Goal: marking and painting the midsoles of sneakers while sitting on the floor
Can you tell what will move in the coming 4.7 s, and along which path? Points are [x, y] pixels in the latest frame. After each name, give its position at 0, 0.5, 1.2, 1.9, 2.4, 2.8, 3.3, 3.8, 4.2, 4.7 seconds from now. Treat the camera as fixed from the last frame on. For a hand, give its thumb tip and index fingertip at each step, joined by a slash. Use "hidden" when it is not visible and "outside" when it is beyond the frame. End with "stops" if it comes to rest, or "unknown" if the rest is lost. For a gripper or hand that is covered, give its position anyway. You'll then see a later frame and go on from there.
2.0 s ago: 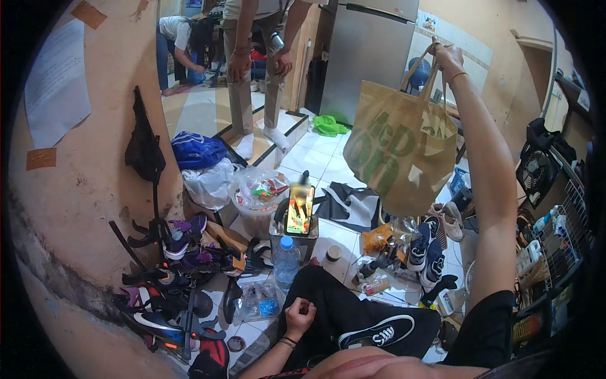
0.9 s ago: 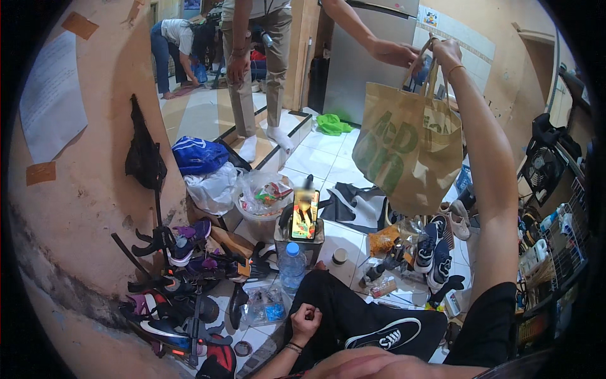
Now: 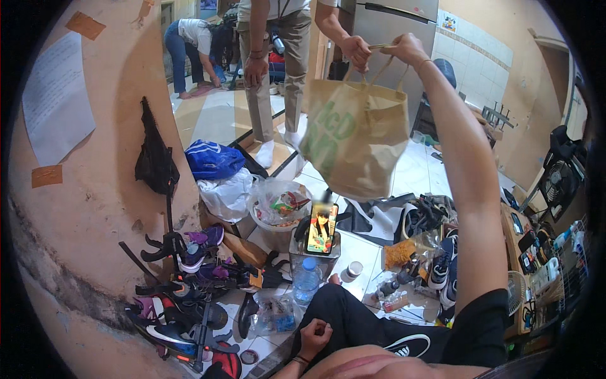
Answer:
tan McD tote bag: [358, 137] [309, 99] hidden hidden hidden hidden hidden hidden hidden hidden
right hand: [379, 49]/[393, 54] [427, 121]/[429, 106] [437, 355]/[446, 349] outside/[400, 370] outside/[406, 378] outside outside/[407, 378] stops

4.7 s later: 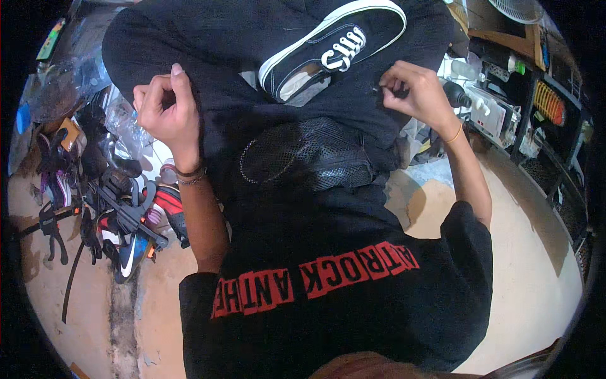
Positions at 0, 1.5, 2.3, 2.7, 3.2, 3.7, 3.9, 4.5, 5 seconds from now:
clear water bottle with blue cap: [62, 87] [62, 87] [62, 87] [62, 87] [80, 59] [66, 85] hidden hidden hidden
left hand: [180, 68]/[182, 82] [181, 65]/[182, 84] [193, 62]/[189, 86] [85, 90]/[77, 108] [81, 42]/[52, 68] unknown
right hand: [389, 92]/[390, 84] [387, 88]/[393, 81] [382, 91]/[385, 86] [386, 86]/[392, 81] [384, 57]/[384, 45] [383, 60]/[384, 48] [384, 61]/[385, 50] [389, 74]/[390, 66] [403, 72]/[404, 72]

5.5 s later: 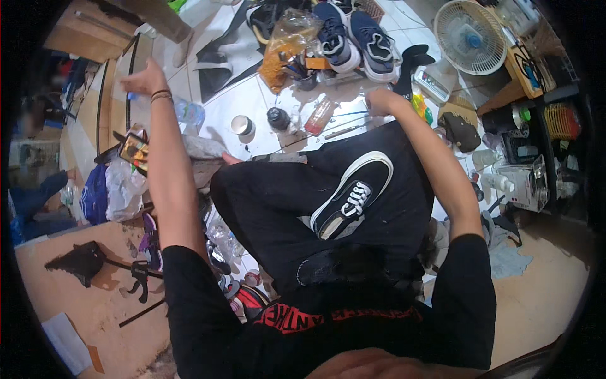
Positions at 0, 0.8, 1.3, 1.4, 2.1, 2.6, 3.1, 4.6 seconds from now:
thin blue paintbrush: [350, 114] [328, 109] [297, 104] [287, 135] [307, 138] [321, 154] [327, 161] [317, 174]
left hand: [151, 56]/[121, 74] [242, 87]/[240, 83] [281, 127]/[270, 107] [284, 147]/[278, 132] [295, 158]/[292, 149] [307, 174]/[304, 163] [315, 180]/[309, 168] [322, 202]/[337, 197]
right hand: [378, 111]/[378, 106] [386, 105]/[387, 102] [321, 95]/[319, 83] [301, 130]/[293, 116] [347, 121]/[323, 98] [362, 163]/[345, 133] [361, 163]/[357, 143] [342, 186]/[334, 153]

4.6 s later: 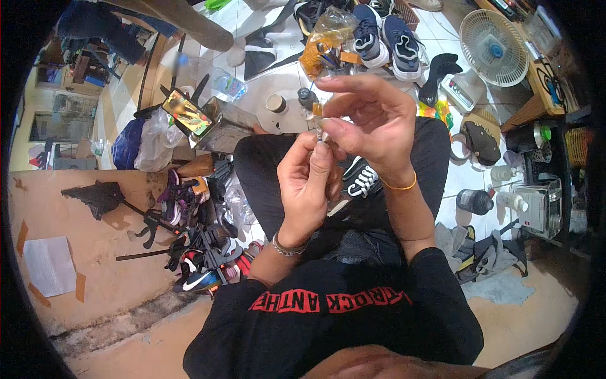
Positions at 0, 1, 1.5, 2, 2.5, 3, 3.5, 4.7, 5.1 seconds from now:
thin blue paintbrush: [318, 123] [342, 117] [349, 107] [350, 105] [316, 130] [350, 142] [363, 159] [351, 138] [348, 149]
small clear container with red label: [343, 105] [343, 105] [343, 105] [343, 105] [343, 105] [343, 105] [343, 105] [390, 108] [393, 105]
slim metal craft knife: hidden hidden hidden hidden hidden [346, 127] [375, 115] [396, 102] hidden
left hand: [318, 145]/[333, 148] [346, 134]/[362, 134] [347, 144]/[359, 152] [354, 145]/[363, 152] [322, 138]/[326, 135] [340, 149]/[346, 148] [360, 160]/[364, 166] [349, 144]/[348, 159] [352, 157]/[342, 165]
right hand: [330, 121]/[326, 94] [337, 99]/[354, 87] [351, 69]/[362, 65] [348, 74]/[353, 59] [316, 116]/[324, 112] [357, 133]/[364, 132] [376, 120]/[380, 118] [388, 129]/[396, 123] [359, 50]/[370, 47]

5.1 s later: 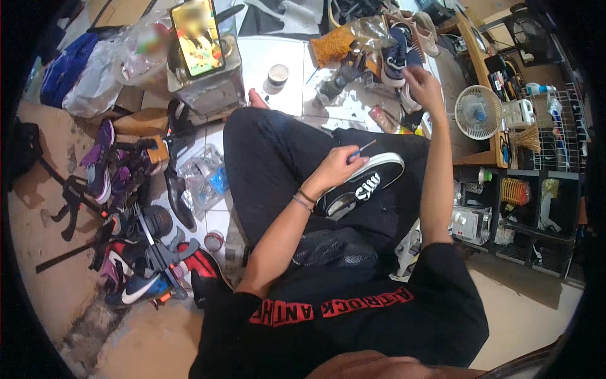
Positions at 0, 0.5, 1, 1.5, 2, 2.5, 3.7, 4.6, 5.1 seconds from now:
black sneaker with white sole and laces: [363, 188] [363, 188] [363, 188] [363, 188] [363, 188] [363, 188] [95, 275] [246, 240] [237, 252]
thin blue paintbrush: [361, 151] [345, 153] [350, 152] [288, 65] [300, 74] hidden hidden [162, 174] [178, 184]
small white paper cup: [277, 77] [277, 77] [277, 77] [285, 75] [295, 97] [358, 106] stops
dark bottle wrapped in tissue: [331, 88] [331, 88] [331, 88] [331, 88] [345, 90] [435, 119] [413, 106] [447, 139] [370, 193]
left hand: [364, 159]/[348, 163] [358, 162]/[340, 163] [359, 163]/[341, 164] [299, 82]/[287, 69] [304, 96]/[295, 81] [378, 138]/[368, 127] [96, 288]/[59, 266] [194, 184]/[188, 158] [189, 199]/[191, 174]
right hand: [400, 71]/[403, 71] [385, 32]/[392, 32] [396, 25]/[400, 23] [339, 112]/[337, 78] [333, 109]/[333, 84] [408, 121]/[413, 110] [388, 116]/[392, 101] [421, 141]/[429, 126] [349, 197]/[362, 171]

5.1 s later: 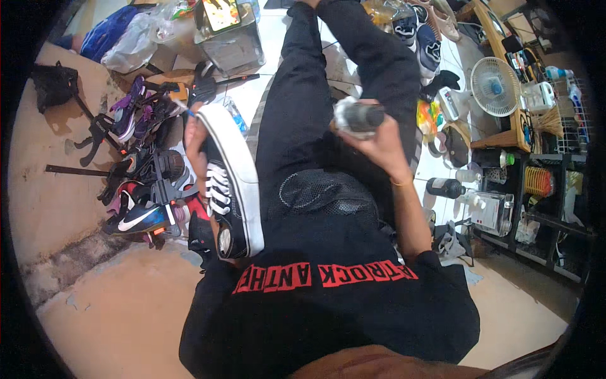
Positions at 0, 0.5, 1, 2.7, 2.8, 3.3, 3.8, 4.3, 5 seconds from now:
black sneaker with white sole and laces: [229, 183] [269, 173] [256, 170] [266, 168] [266, 168] [265, 167] stops
thin blue paintbrush: [185, 108] [268, 105] [257, 105] [263, 99] stops
dark bottle wrapped in tissue: [358, 117] [317, 140] [302, 137] [330, 128] [335, 125] [404, 94] [397, 99] [424, 108] [424, 108]
left hand: [191, 121]/[199, 104] [277, 118]/[281, 109] [262, 116]/[269, 111] [272, 111]/[275, 108] stops
right hand: [344, 134]/[357, 109] [325, 151]/[326, 128] [315, 148]/[313, 124] [329, 148]/[329, 119] [331, 146]/[334, 116] [393, 94]/[403, 89] [387, 101]/[400, 97] [508, 253]/[491, 245] [468, 143]/[451, 168]

